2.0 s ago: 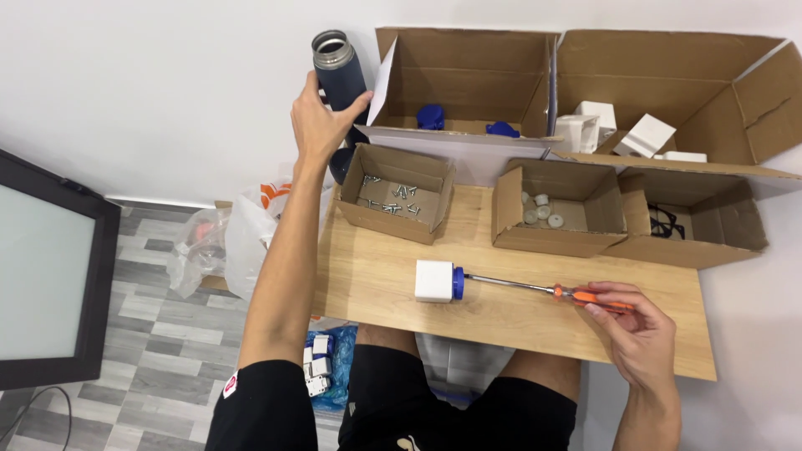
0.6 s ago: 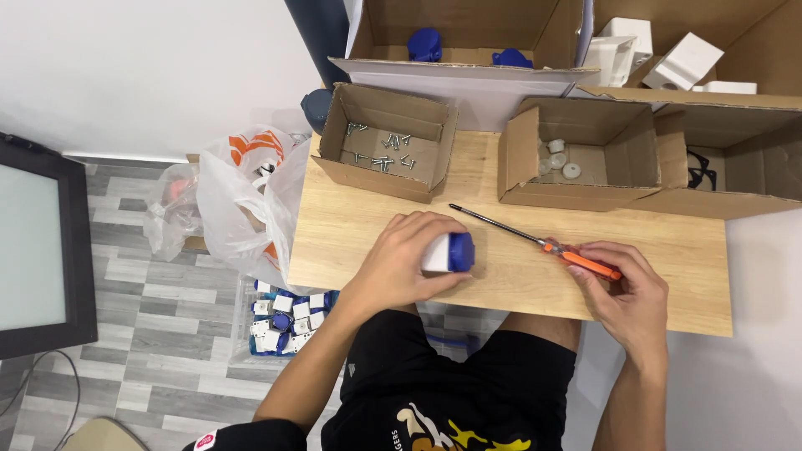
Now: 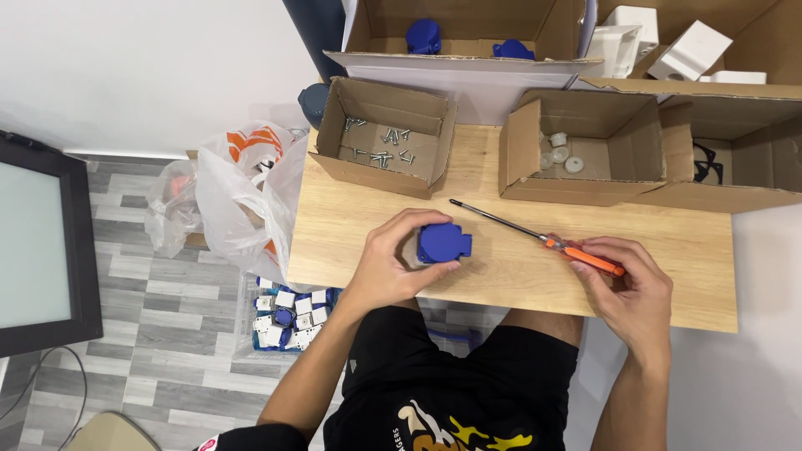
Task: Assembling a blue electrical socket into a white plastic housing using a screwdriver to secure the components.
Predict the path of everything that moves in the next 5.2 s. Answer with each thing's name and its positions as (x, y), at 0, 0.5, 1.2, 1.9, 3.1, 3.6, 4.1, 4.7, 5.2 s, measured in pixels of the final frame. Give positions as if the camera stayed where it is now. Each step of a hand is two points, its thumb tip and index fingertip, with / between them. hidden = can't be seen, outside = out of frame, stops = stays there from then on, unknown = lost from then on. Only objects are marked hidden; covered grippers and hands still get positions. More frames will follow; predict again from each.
orange-handled screwdriver: (550, 241) (551, 242) (557, 239) (570, 231) (592, 232) stops
blue electrical socket: (441, 243) (412, 236) (501, 291) (526, 260) (522, 276) (516, 272) (486, 244) (494, 246) (507, 238)
white plastic housing: (421, 251) (451, 241) stops
black gasket: hidden hidden hidden hidden (538, 270) (743, 242) hidden hidden hidden
left hand: (459, 268)/(448, 221) (408, 262)/(408, 203) (507, 321)/(497, 262) (550, 285)/(542, 222) (540, 304)/(544, 244) (542, 294)/(535, 243) (517, 263)/(505, 207) (509, 268)/(504, 229) (512, 268)/(504, 209)
right hand: (573, 262)/(583, 250) (573, 263)/(583, 251) (573, 257)/(583, 246) (569, 265)/(580, 251) (540, 292)/(541, 286) (774, 234)/(761, 242) (607, 237)/(618, 232) (499, 261)/(516, 223) (514, 248)/(533, 234)

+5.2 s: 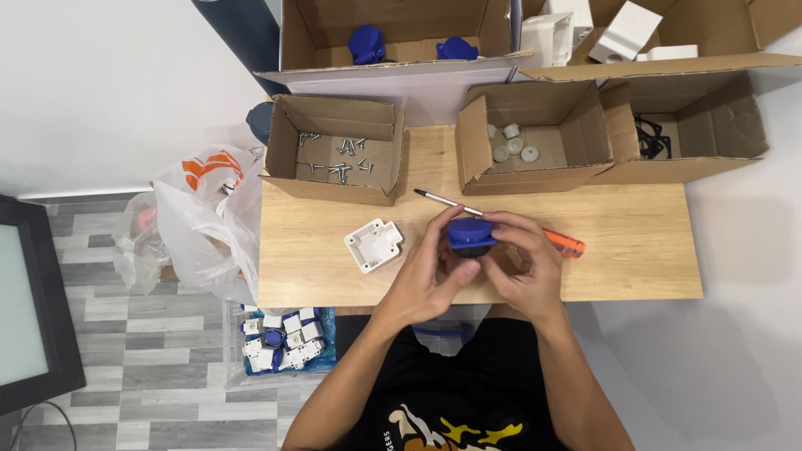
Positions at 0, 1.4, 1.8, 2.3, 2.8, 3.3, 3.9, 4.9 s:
blue electrical socket: (470, 237) (468, 242) (478, 250) (478, 250) (463, 242) (466, 244) (467, 258) (462, 249)
left hand: (473, 268)/(461, 209) (461, 267)/(467, 216) (466, 268)/(486, 230) (478, 272)/(478, 224) (463, 267)/(458, 207) (466, 270)/(463, 217) (457, 286)/(473, 225) (474, 275)/(461, 213)
right hand: (475, 247)/(490, 231) (468, 262)/(485, 219) (481, 248)/(492, 230) (488, 252)/(491, 227) (463, 267)/(474, 225) (475, 260)/(478, 234) (506, 252)/(494, 233) (465, 272)/(477, 239)

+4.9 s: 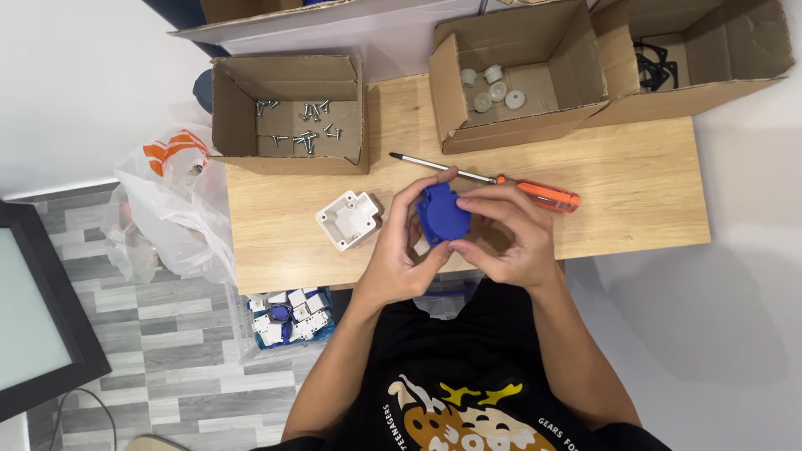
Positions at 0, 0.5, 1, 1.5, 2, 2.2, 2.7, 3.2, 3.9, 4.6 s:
orange-handled screwdriver: (497, 180) (497, 180) (571, 199) (639, 248) (617, 245) (615, 245) (610, 247) (613, 251) (606, 261) (617, 264)
blue electrical socket: (442, 215) (456, 229) (444, 223) (449, 233) (457, 237) stops
left hand: (458, 242)/(438, 175) (470, 244)/(462, 193) (433, 254)/(453, 179) (465, 249)/(468, 208) (463, 251)/(476, 211) (463, 251)/(477, 213) (450, 254)/(480, 220) (462, 249)/(477, 216) stops
right hand: (447, 240)/(457, 203) (520, 207)/(538, 176) (626, 224)/(665, 207) (742, 267)/(743, 238) (710, 256)/(729, 229) (704, 256)/(724, 225) (690, 241)/(703, 243) (690, 251)/(712, 245) (689, 276)/(671, 274) (685, 259)/(678, 264)

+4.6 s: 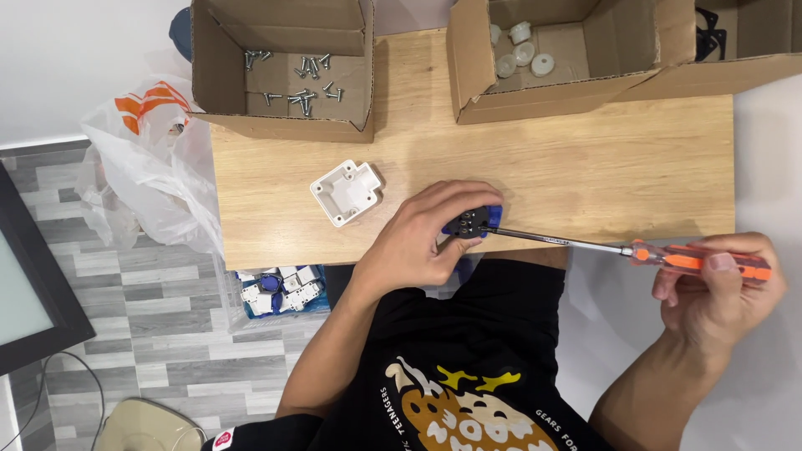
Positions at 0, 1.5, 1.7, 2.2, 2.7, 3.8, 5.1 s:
orange-handled screwdriver: (638, 252) (627, 252) (628, 250) (709, 213) (573, 169) (530, 154) (530, 154)
blue electrical socket: (474, 220) (474, 220) (474, 220) (471, 221) (468, 212) (483, 206) (473, 213)
left hand: (471, 234)/(499, 200) (469, 232)/(498, 200) (476, 232)/(500, 199) (487, 237)/(493, 208) (474, 236)/(483, 179) (491, 241)/(488, 176) (456, 188)/(455, 215)
right hand: (715, 250)/(703, 255) (703, 263)/(698, 261) (708, 260)/(703, 268) (797, 230)/(751, 245) (619, 203)/(629, 181) (500, 229)/(504, 166) (494, 239)/(490, 195)

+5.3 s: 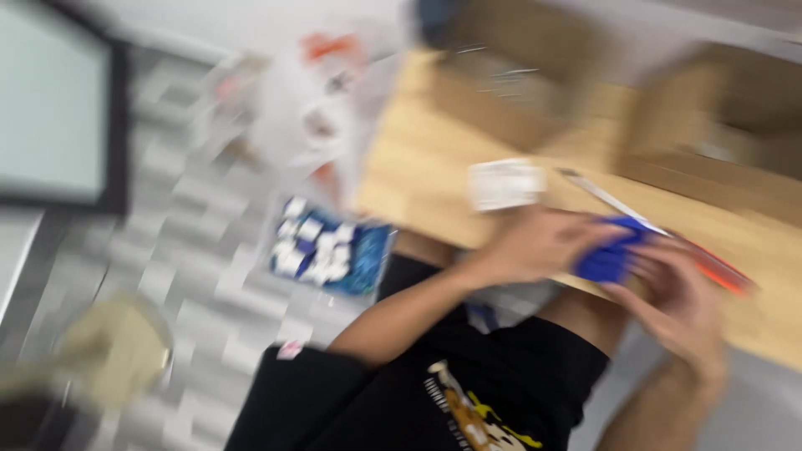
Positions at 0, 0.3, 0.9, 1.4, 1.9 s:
blue electrical socket: (609, 253) (635, 254) (622, 262) (645, 251) outside
left hand: (594, 242)/(622, 228) (614, 229)/(645, 223) (604, 297)/(645, 222) (646, 295)/(696, 206) outside
right hand: (613, 295)/(633, 255) (636, 272)/(641, 245) (618, 297)/(663, 246) (623, 284)/(651, 247) (645, 286)/(655, 265)

